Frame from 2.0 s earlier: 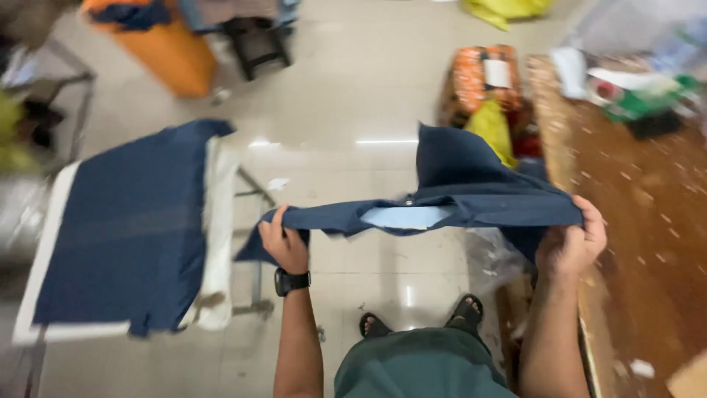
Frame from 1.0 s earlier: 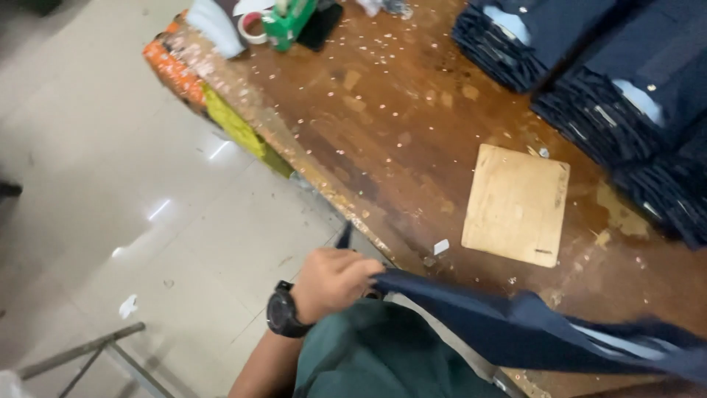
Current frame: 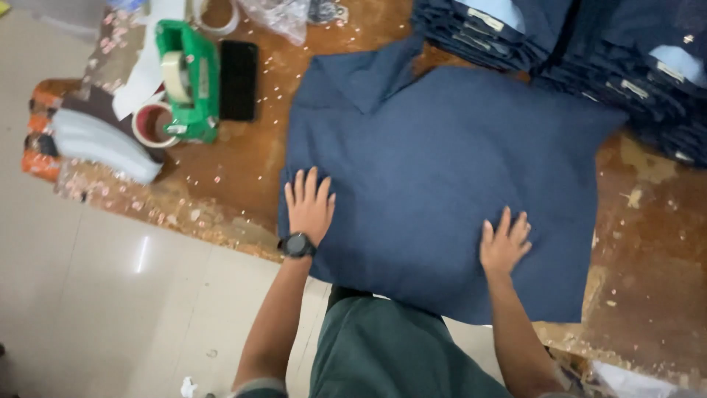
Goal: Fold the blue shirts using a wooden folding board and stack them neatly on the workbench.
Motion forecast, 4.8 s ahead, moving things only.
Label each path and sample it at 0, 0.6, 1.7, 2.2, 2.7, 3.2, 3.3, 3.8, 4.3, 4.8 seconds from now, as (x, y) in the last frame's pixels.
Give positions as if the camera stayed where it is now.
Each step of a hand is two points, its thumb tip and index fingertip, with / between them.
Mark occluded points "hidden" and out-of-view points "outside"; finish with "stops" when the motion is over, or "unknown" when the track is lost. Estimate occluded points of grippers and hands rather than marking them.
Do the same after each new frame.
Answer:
navy blue shirt with patterned stripe: (442, 188) (469, 200) (469, 200) (469, 200) (469, 200) (469, 200) (469, 200) (470, 204) (482, 242) (493, 195)
wooden folding board: hidden hidden hidden outside (365, 194) (349, 188) (349, 185) (343, 185) stops
left hand: (333, 193)/(328, 179) (374, 147)/(369, 124) (500, 253)/(509, 228) (413, 239)/(411, 225) (271, 228)/(276, 215) (278, 217)/(271, 200) (279, 216)/(272, 199) (319, 277)/(308, 256) (317, 304)/(308, 298) (373, 204)/(367, 189)
right hand: (487, 225)/(507, 211) (502, 206)/(523, 187) (601, 238)/(623, 237) outside (432, 165)/(431, 167) (442, 271)/(455, 263) (488, 307)/(503, 306) (502, 331)/(483, 315) (562, 361)/(559, 352) (528, 270)/(540, 265)

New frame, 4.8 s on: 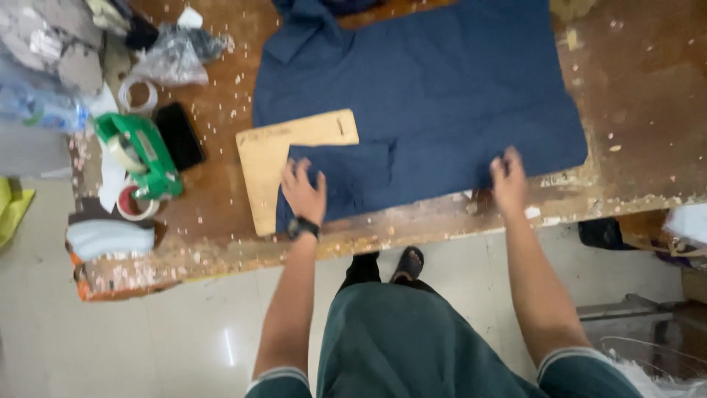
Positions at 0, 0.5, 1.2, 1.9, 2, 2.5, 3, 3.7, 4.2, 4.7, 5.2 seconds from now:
navy blue shirt with patterned stripe: (420, 111) (415, 101) (413, 88) (411, 144) (411, 148) (407, 150) (407, 150) (407, 150) (396, 151) (385, 159) (361, 162)
left hand: (321, 172)/(308, 162) (372, 180)/(368, 160) (282, 69)/(253, 49) (298, 173)/(278, 167) (291, 167)/(275, 160) (356, 177)/(351, 156) (386, 159)/(376, 140) (549, 182)/(549, 145) (527, 172)/(529, 166) (454, 187)/(429, 197) (456, 182)/(452, 171)
right hand: (498, 159)/(509, 150) (486, 163)/(493, 147) (478, 1)/outside (540, 139)/(535, 123) (524, 147)/(522, 122) (523, 140)/(521, 125) (504, 132)/(510, 112) (566, 75)/(572, 55) (506, 70)/(506, 60) (507, 122)/(483, 119) (451, 124)/(445, 125)

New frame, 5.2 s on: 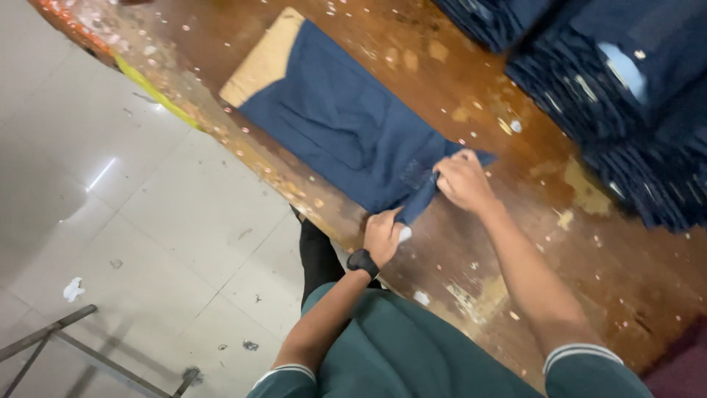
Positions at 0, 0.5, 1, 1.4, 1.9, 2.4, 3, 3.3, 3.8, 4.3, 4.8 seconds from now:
navy blue shirt with patterned stripe: (353, 127) (300, 87) (296, 78) (316, 100) (324, 109) (322, 109) (325, 106) (318, 91) (329, 102) (324, 108) (329, 109)
wooden folding board: (293, 94) (293, 94) (287, 64) (323, 120) (330, 126) (328, 127) (329, 124) (322, 110) (353, 183) (459, 235) (479, 205)
left hand: (399, 220)/(405, 210) (247, 89)/(257, 103) (237, 102)/(225, 103) (275, 172)/(281, 161) (285, 158)/(282, 155) (279, 153)/(280, 148) (285, 159)/(280, 157) (269, 93)/(260, 71) (320, 88)/(325, 63) (321, 192)/(327, 171) (290, 155)/(272, 146)
right hand: (440, 176)/(436, 173) (264, 51)/(269, 50) (321, 42)/(333, 30) (395, 124)/(379, 113) (382, 133)/(388, 124) (379, 131)/(381, 123) (382, 135)/(390, 133) (399, 168)/(405, 166) (371, 235)/(370, 237) (456, 285)/(465, 290) (355, 173)/(366, 160)

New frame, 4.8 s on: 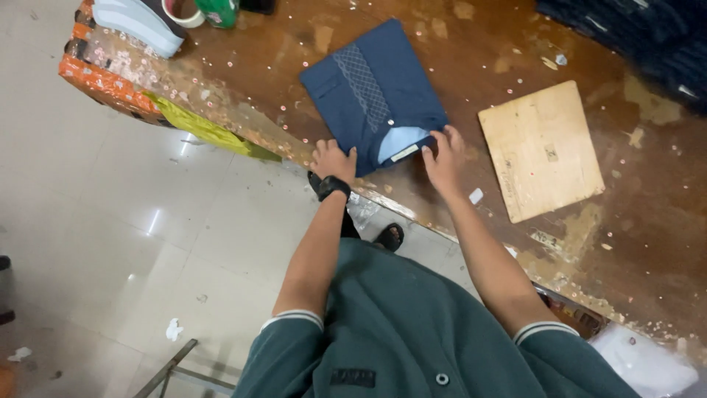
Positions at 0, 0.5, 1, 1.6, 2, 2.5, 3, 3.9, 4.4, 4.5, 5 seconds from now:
navy blue shirt with patterned stripe: (376, 97) (386, 79) (394, 78) (394, 78) (394, 78) (394, 78) (394, 78) (401, 104) (451, 152) (469, 162) (543, 196)
left hand: (355, 151)/(336, 147) (343, 96)/(331, 94) (325, 155)/(317, 142) (299, 193)/(297, 183) (326, 141)/(323, 133) (351, 72)/(343, 60) (363, 89)/(363, 71) (370, 89)/(360, 81) (447, 130)/(448, 111) (473, 143)/(472, 122) (551, 187)/(548, 168)
right hand: (424, 149)/(432, 134) (398, 115)/(414, 99) (409, 138)/(422, 112) (403, 148)/(419, 116) (404, 139)/(420, 107) (400, 113)/(420, 87) (409, 120)/(425, 92) (435, 102)/(438, 109) (508, 159)/(509, 151) (532, 171)/(532, 159) (624, 214)/(619, 199)

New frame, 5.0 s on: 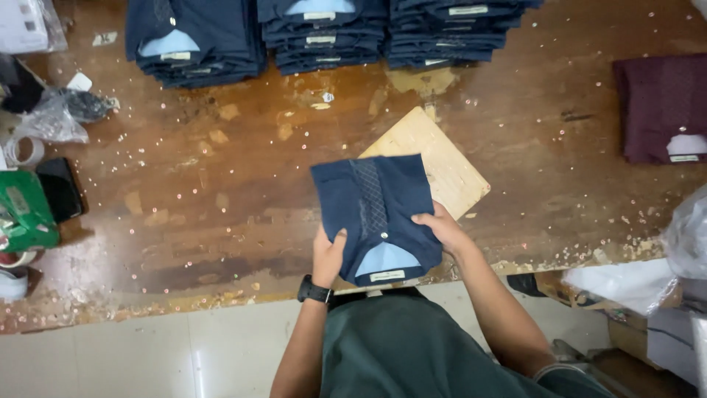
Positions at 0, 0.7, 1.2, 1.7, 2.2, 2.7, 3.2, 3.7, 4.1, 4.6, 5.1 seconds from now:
navy blue shirt with patterned stripe: (377, 218) (403, 212) (407, 206) outside outside stops
left hand: (342, 230)/(335, 213) (362, 220)/(356, 222) (378, 208)/(365, 199) outside outside outside outside outside outside stops
right hand: (409, 218)/(408, 202) (438, 222)/(444, 218) (446, 202)/(448, 188) outside outside outside outside outside outside outside outside

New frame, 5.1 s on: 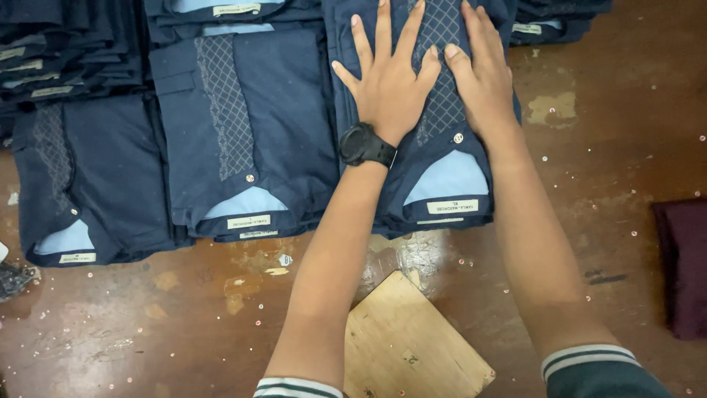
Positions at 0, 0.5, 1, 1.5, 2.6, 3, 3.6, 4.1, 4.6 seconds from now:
left hand: (432, 54)/(419, 4) (432, 54)/(420, 4) (318, 73)/(288, 27) outside outside outside outside outside outside
right hand: (453, 48)/(466, 3) (452, 46)/(464, 3) (328, 67)/(336, 10) outside outside outside outside outside outside

